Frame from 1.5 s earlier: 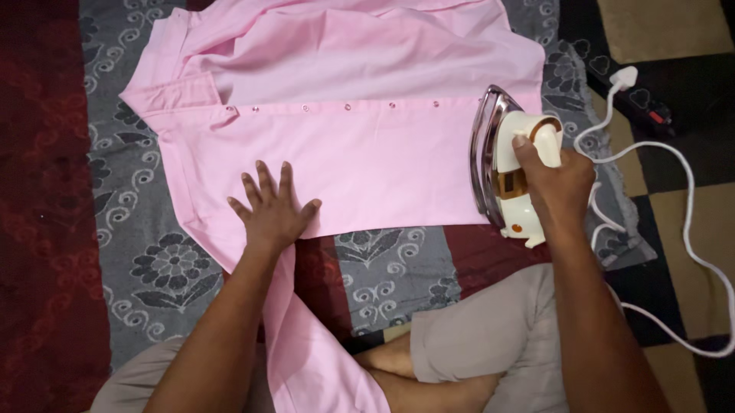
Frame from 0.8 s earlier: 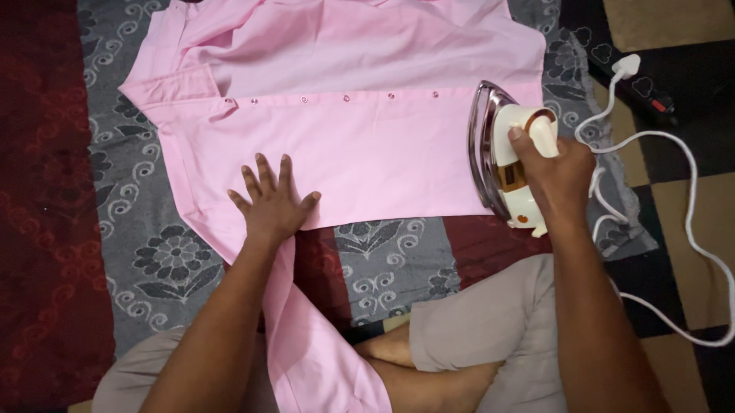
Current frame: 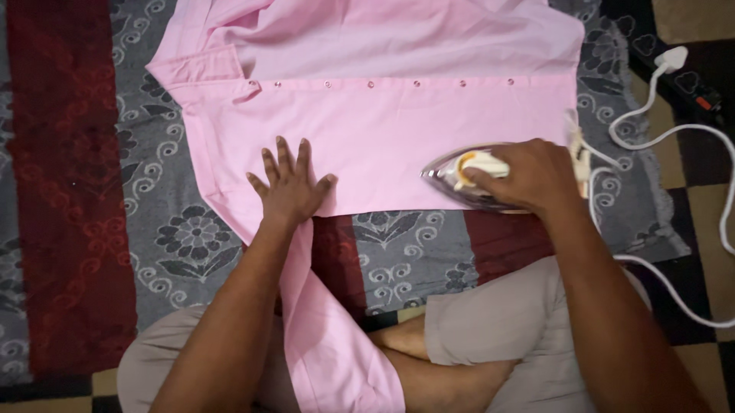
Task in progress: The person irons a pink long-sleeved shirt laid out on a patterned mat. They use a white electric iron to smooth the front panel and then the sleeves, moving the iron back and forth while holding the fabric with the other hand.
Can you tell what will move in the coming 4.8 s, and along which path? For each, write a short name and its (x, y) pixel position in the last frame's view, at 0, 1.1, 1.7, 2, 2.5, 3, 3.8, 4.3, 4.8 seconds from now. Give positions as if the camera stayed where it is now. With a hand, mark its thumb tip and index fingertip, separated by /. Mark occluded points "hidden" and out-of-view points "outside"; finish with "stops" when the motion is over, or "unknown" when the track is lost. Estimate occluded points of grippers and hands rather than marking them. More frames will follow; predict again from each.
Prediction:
white electric iron: (505, 177) (445, 190) (437, 184) (357, 174) (343, 172) (445, 173) (349, 177) stops
pink long-sleeved shirt: (363, 115) (361, 120) (377, 120) (369, 118) (371, 114) (364, 114) (359, 116) (360, 119) (370, 120)
left hand: (333, 177)/(302, 141) (290, 195)/(281, 182) (225, 194)/(216, 187) (219, 191)/(211, 185) (229, 191)/(207, 186) (226, 189)/(207, 185) (324, 193)/(329, 154) (336, 192)/(338, 154) (338, 185)/(335, 153)
right hand: (465, 174)/(489, 153) (422, 166)/(440, 182) (414, 159)/(432, 173) (330, 145)/(354, 162) (311, 141)/(336, 158) (430, 139)/(447, 159) (498, 172)/(506, 160) (522, 184)/(515, 162) (595, 212)/(594, 207)

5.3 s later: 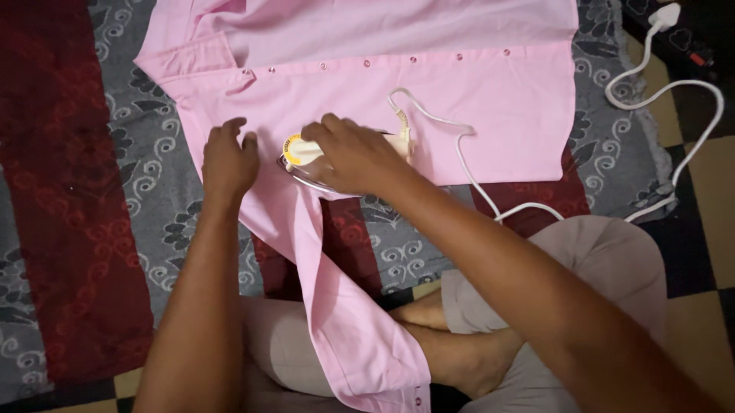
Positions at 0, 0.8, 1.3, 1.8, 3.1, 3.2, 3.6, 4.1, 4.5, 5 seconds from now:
white electric iron: (345, 158) (550, 118) (548, 118) (545, 105) (528, 100) (528, 100) (527, 112) (524, 123) stops
left hand: (251, 134)/(243, 119) (299, 185)/(250, 134) (301, 185)/(249, 134) (300, 186)/(248, 134) (377, 207)/(378, 156) (376, 207)/(377, 157) (378, 204)/(373, 151) stops
right hand: (313, 176)/(310, 136) (564, 77)/(560, 96) (557, 71)/(557, 92) (550, 58)/(549, 80) (540, 53)/(547, 68) (539, 57)/(544, 75) (539, 69)/(541, 86) (521, 91)/(549, 48) (525, 82)/(527, 57) (528, 87)/(552, 47)

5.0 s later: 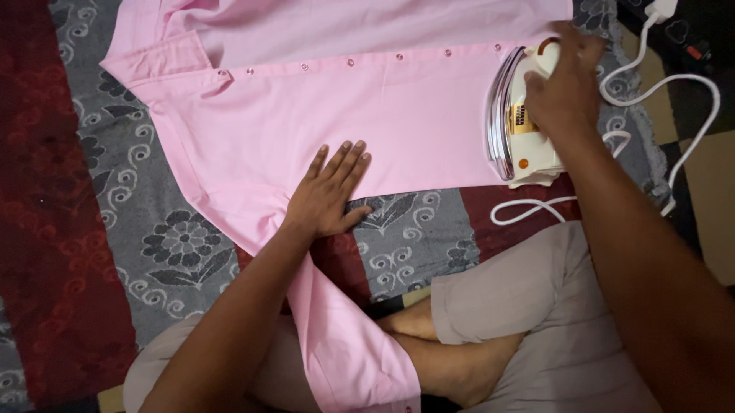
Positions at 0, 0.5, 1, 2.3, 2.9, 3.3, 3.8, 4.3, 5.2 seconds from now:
white electric iron: (528, 115) (526, 120) (526, 115) (533, 99) (535, 111) (547, 110) (547, 114) (484, 128) (474, 96)
right hand: (533, 78)/(559, 34) (524, 57)/(557, 33) (530, 59)/(563, 34) (538, 69)/(542, 87) (542, 70)/(542, 85) (558, 73)/(555, 88) (557, 71)/(556, 89) (478, 86)/(481, 105) (466, 56)/(476, 72)

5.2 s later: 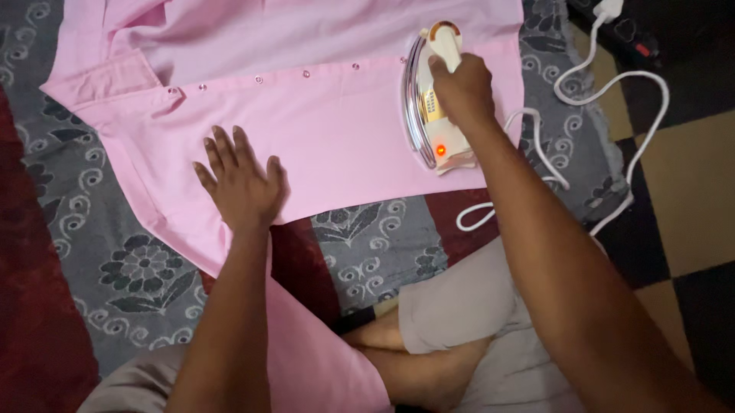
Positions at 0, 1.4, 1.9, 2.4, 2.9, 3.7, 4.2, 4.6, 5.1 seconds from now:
white electric iron: (443, 101) (503, 109) (510, 104) (510, 106) (512, 83) (510, 89) (511, 80) (504, 121) (511, 127)
right hand: (432, 61)/(444, 76) (500, 64)/(509, 75) (507, 61)/(515, 77) (511, 62)/(518, 77) (511, 37)/(518, 53) (507, 43)/(515, 67) (504, 38)/(513, 64) (497, 83)/(504, 102) (496, 101)/(511, 115)

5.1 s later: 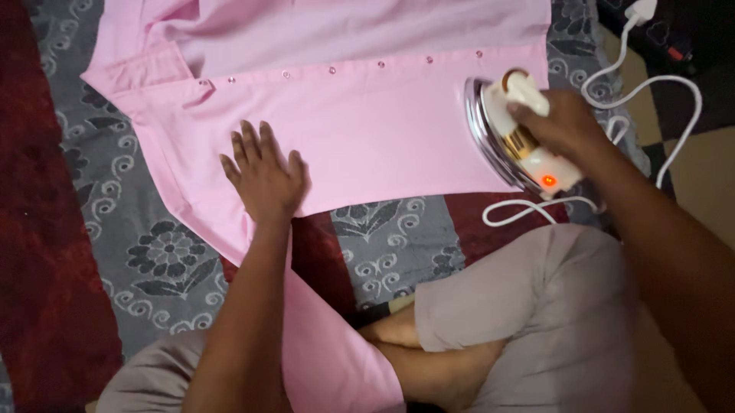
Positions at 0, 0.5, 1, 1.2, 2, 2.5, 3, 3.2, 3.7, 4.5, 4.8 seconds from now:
white electric iron: (525, 135) (436, 167) (431, 173) (448, 171) (355, 187) (428, 171) (507, 155) (494, 157) (393, 174) (270, 178) (227, 185)
pink long-sleeved shirt: (327, 106) (327, 106) (327, 106) (327, 106) (348, 99) (340, 98) (333, 98) (331, 97) (331, 98) (322, 104) (315, 112)
left hand: (294, 152)/(259, 122) (285, 155)/(249, 123) (280, 165)/(248, 128) (262, 196)/(215, 151) (208, 206)/(183, 210) (203, 206)/(181, 214) (194, 206)/(167, 214) (191, 205)/(168, 214) (195, 208)/(175, 212) (182, 204)/(160, 205) (160, 209)/(151, 204)
right hand: (511, 110)/(524, 124) (407, 178)/(424, 161) (404, 185)/(419, 166) (423, 181)/(436, 158) (322, 197)/(335, 172) (402, 173)/(414, 152) (493, 154)/(503, 137) (480, 159)/(488, 142) (360, 178)/(377, 158) (221, 178)/(262, 163) (174, 190)/(219, 165)

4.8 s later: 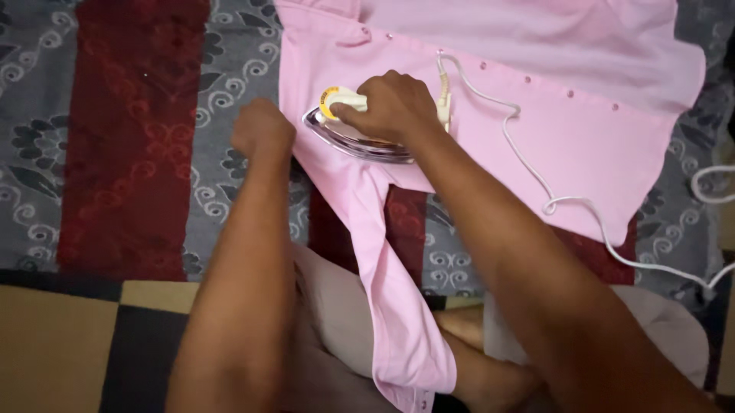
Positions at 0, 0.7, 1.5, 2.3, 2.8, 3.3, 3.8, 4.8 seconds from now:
white electric iron: (374, 124) (352, 86) (435, 112) (429, 118) (386, 74) (372, 71) (396, 100) (385, 64)
pink long-sleeved shirt: (462, 94) (444, 91) (469, 93) (454, 89) (453, 77) (468, 84) (483, 81) (469, 60)
left hand: (277, 123)/(268, 115) (281, 108)/(273, 94) (315, 114)/(286, 86) (326, 27)/outside outside (309, 38)/outside (348, 102)/(345, 85) outside
right hand: (334, 108)/(370, 104) (313, 51)/(349, 46) (409, 77)/(438, 94) (402, 95)/(429, 101) (360, 18)/(387, 56) (359, 10)/(370, 50) (380, 37)/(394, 73) outside/(390, 35)

